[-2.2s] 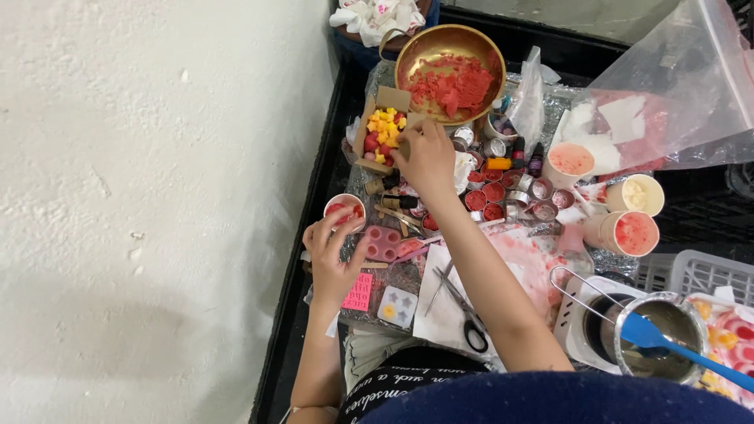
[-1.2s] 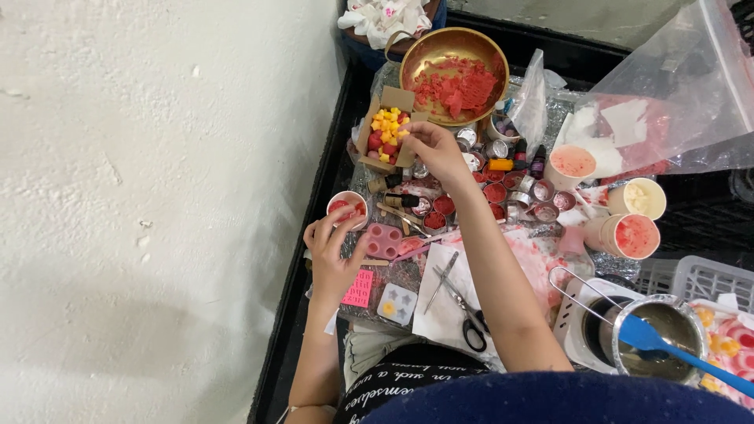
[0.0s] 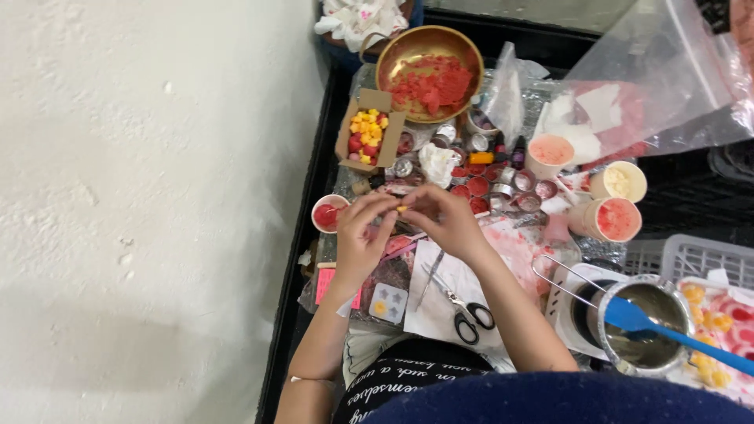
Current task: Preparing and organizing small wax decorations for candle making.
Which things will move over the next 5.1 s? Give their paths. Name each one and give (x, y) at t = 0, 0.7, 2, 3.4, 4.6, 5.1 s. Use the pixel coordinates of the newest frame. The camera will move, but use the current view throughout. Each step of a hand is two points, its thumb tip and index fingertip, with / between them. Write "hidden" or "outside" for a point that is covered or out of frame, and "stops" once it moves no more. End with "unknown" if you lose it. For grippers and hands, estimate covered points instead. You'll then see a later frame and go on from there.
small yellow wax piece: (402, 208) (480, 247) hidden (521, 274) hidden hidden
blue silicone spatula: (674, 336) (674, 336) (674, 336) (674, 336) (674, 336) (687, 358)
left hand: (394, 213)/(396, 202) (473, 251)/(474, 241) (555, 288)/(561, 268) (522, 285)/(531, 269) (370, 155)/(368, 146) (466, 230)/(470, 220)
right hand: (406, 215)/(407, 204) (488, 255)/(491, 241) (550, 279)/(545, 268) (526, 283)/(528, 275) (561, 268)/(562, 253) (615, 271)/(622, 260)

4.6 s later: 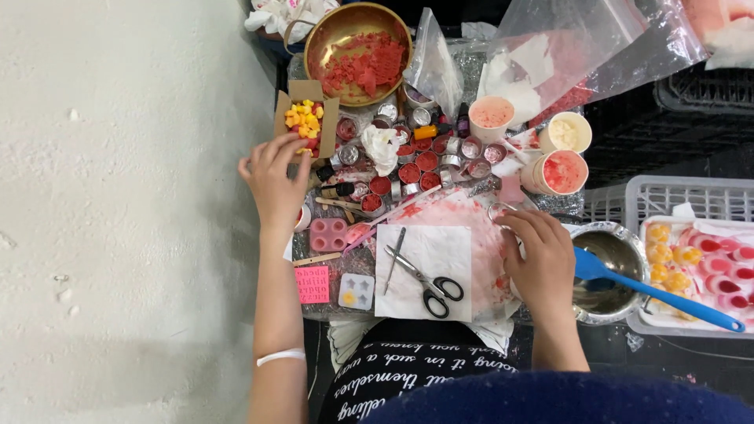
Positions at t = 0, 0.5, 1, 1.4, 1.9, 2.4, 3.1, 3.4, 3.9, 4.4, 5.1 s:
small paper cup with red wax decorations: (302, 218) (302, 218) (302, 218) (302, 218) (302, 218) (280, 210) (340, 223) (349, 229) (285, 222) (276, 188) (310, 200)
small yellow wax piece: hidden hidden hidden hidden hidden (290, 213) (351, 232) (363, 231) (386, 228) (530, 257) (624, 258)
blue silicone spatula: (655, 293) (652, 297) (665, 304) (657, 298) (657, 300) (643, 294) (636, 283) stops
left hand: (308, 156)/(303, 147) (417, 212)/(419, 201) (503, 198)/(516, 180) (499, 192)/(503, 180) (442, 215)/(446, 207) (289, 224)/(261, 204) (357, 243)/(319, 202) (363, 246)/(333, 206) (312, 233)/(261, 200) (298, 201)/(254, 167) (387, 209)/(350, 167)
right hand: (505, 234)/(503, 218) (557, 227)/(559, 215) (593, 244)/(602, 237) (570, 238)/(579, 226) (573, 241)/(577, 239) (541, 233)/(546, 236) (367, 240)/(370, 226) (363, 236)/(366, 214) (385, 236)/(389, 224) (534, 256)/(537, 252) (636, 273)/(640, 262)

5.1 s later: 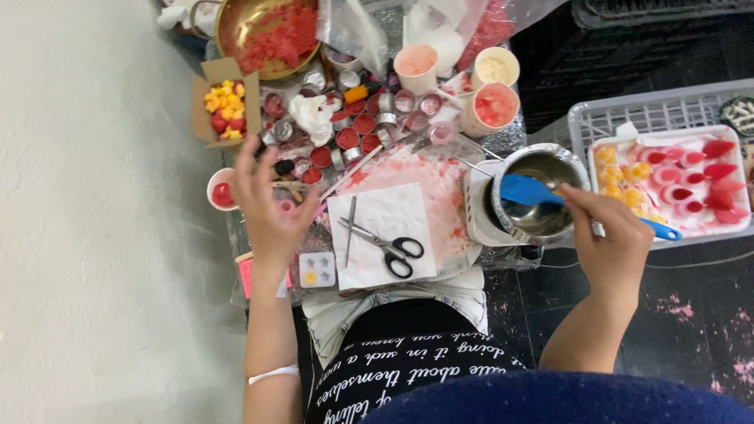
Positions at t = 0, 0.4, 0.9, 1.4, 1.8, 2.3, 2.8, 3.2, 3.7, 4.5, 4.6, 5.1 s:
small yellow wax piece: (558, 188) (557, 209) hidden hidden hidden hidden hidden hidden hidden hidden hidden hidden
clear zip bag of white wax granules: (442, 26) (442, 26) (442, 26) (442, 26) (442, 26) (444, 14) (447, 0) (387, 109) (398, 217) (397, 207) (396, 204) (389, 209)
left hand: (324, 185)/(271, 148) (413, 191)/(403, 149) (419, 189)/(415, 152) (421, 189)/(422, 161) (423, 182)/(423, 162) (388, 187)/(385, 182) (360, 191)/(357, 183) (365, 226)/(361, 213) (380, 232)/(379, 239) (393, 236)/(377, 237) (387, 234)/(369, 226) (377, 237)/(377, 232)
right hand: (572, 201)/(573, 189) (569, 211)/(572, 202) (569, 217)/(572, 208) (567, 215)/(570, 202) (564, 137)/(570, 114) unknown

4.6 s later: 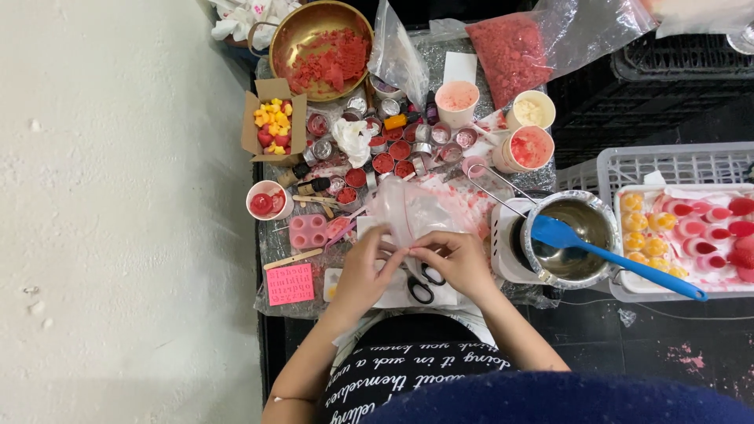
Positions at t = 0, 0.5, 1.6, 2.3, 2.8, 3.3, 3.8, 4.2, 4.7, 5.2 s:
clear zip bag of white wax granules: (412, 219) (406, 222) (399, 221) (385, 230) (371, 242) (364, 256) (358, 254) (344, 252) (362, 247) (382, 234)
long-handled pink spoon: (362, 210) (362, 210) (362, 210) (362, 210) (362, 210) (362, 210) (386, 196) (381, 206) (385, 221) (377, 243)
left hand: (405, 250)/(388, 240) (394, 252)/(394, 246) (384, 253)/(380, 251) (343, 251)/(342, 249) (415, 307)/(314, 229) (381, 307)/(322, 222) (381, 296)/(311, 223) (372, 289)/(295, 228) (376, 281)/(302, 225) (407, 276)/(355, 211)
right hand: (414, 253)/(415, 249) (398, 256)/(404, 249) (388, 249)/(392, 244) (421, 225)/(425, 227) (386, 250)/(380, 246) (413, 214)/(402, 212) (396, 193)/(401, 169) (401, 202)/(404, 184) (447, 212)/(441, 204) (447, 266)/(445, 250)

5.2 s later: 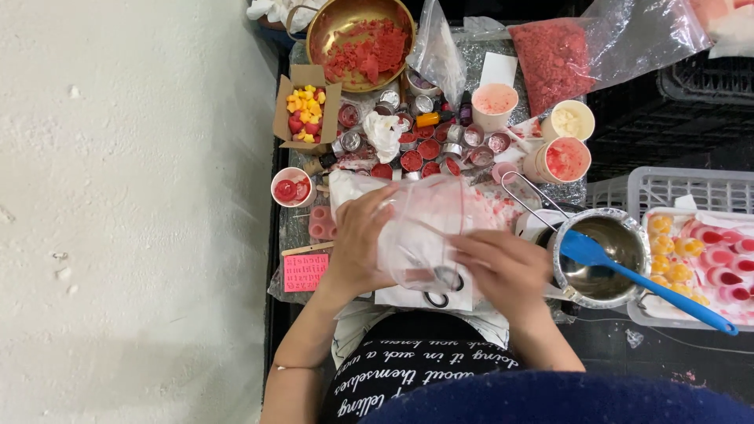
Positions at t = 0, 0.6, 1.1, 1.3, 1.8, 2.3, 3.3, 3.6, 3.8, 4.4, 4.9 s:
clear zip bag of white wax granules: (410, 227) (404, 209) (419, 210) (421, 210) (431, 208) (446, 208) (543, 211) (542, 208) (525, 198) (503, 193) (500, 192)
long-handled pink spoon: (436, 231) (417, 225) (414, 227) (416, 225) (443, 227) (507, 226) (683, 291) (702, 310) (700, 313) (720, 311) (719, 314)
left hand: (429, 273)/(389, 201) (387, 248)/(342, 201) (388, 254)/(362, 190) (382, 239)/(365, 192) (380, 229)/(369, 202) (391, 225)/(383, 199) (477, 221)/(480, 200) (474, 217)/(483, 199) (461, 215)/(467, 192) (443, 213)/(442, 188) (438, 213)/(438, 189)
right hand: (471, 266)/(471, 250) (430, 236)/(427, 228) (446, 224)/(443, 221) (454, 227)/(448, 223) (495, 238)/(489, 233) (564, 240)/(552, 237) outside/(718, 329) outside/(729, 350) outside/(724, 352) (750, 366)/(740, 352) outside/(750, 359)

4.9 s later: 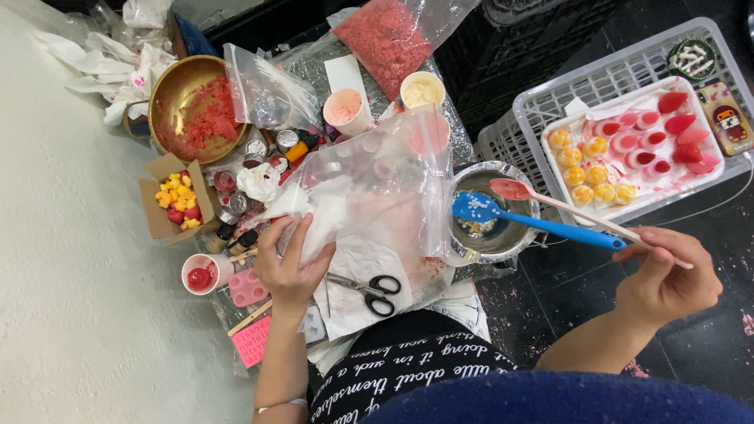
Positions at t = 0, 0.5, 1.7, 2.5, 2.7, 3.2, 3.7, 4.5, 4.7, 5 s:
clear zip bag of white wax granules: (371, 188) (393, 213) (398, 223) (417, 209) (412, 205) (369, 205) (269, 214) (294, 245) (301, 253) (317, 255)
long-handled pink spoon: (589, 217) (474, 226) (434, 215) (580, 215) (593, 216) (569, 215) (411, 242) (322, 220) (322, 220) hidden
left hand: (328, 235)/(307, 218) (346, 246)/(324, 228) (350, 260)/(332, 235) (367, 237)/(355, 212) (361, 237)/(350, 211) (330, 244)/(310, 222) (261, 272)/(231, 269) (288, 300)/(259, 295) (292, 320)/(257, 307) (271, 258)/(241, 240)
right hand: (663, 246)/(652, 235) (545, 245)/(534, 233) (490, 202)/(481, 204) (670, 216)/(639, 231) (687, 230)/(656, 240) (637, 243)/(627, 236) (454, 242)/(449, 236) (353, 208)/(345, 206) (352, 219)/(348, 214) (342, 235)/(341, 230)

